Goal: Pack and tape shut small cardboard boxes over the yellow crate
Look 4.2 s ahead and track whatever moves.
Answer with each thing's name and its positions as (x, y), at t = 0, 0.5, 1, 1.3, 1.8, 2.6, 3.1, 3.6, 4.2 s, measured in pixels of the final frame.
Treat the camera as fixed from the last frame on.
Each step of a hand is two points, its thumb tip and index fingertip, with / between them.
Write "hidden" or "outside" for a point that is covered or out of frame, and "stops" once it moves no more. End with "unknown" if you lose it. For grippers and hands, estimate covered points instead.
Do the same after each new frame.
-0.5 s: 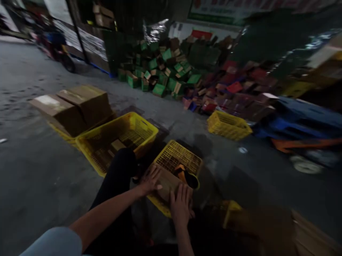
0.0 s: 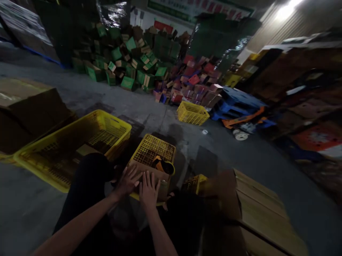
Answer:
left hand: (137, 180)/(143, 172) (137, 182)/(142, 175) (142, 182)/(143, 172) (145, 184)/(151, 178) (134, 177)/(135, 166) (136, 175)/(137, 165) (140, 182)/(141, 173) (137, 176)/(137, 166) (142, 189)/(146, 179)
right hand: (141, 183)/(144, 173) (146, 186)/(151, 176) (155, 187)/(162, 179) (152, 187)/(151, 178) (162, 187)/(166, 180) (147, 184)/(152, 175) (143, 184)/(146, 174) (162, 184)/(167, 177) (153, 189)/(156, 180)

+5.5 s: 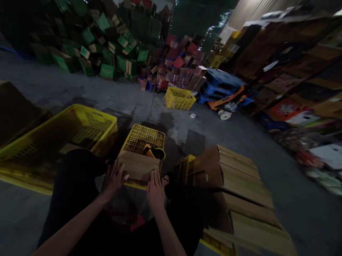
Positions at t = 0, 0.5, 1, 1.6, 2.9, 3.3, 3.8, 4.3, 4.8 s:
left hand: (127, 174)/(125, 164) (143, 179)/(146, 170) (130, 165)/(126, 155) (130, 163)/(125, 151) (138, 171)/(139, 160) (128, 164)/(125, 153) (126, 158)/(123, 152) (124, 158)/(123, 151) (127, 164)/(121, 153)
right hand: (151, 182)/(152, 171) (151, 179)/(152, 169) (152, 168)/(155, 163) (154, 169)/(157, 163) (160, 164)/(158, 162) (155, 171)/(159, 163) (134, 175)/(141, 165) (125, 169)/(124, 160) (153, 178)/(156, 171)

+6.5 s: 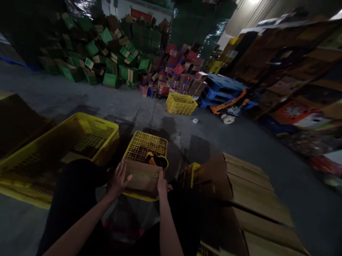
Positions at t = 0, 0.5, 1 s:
left hand: (130, 175)/(126, 162) (129, 174)/(124, 162) (133, 186)/(139, 175)

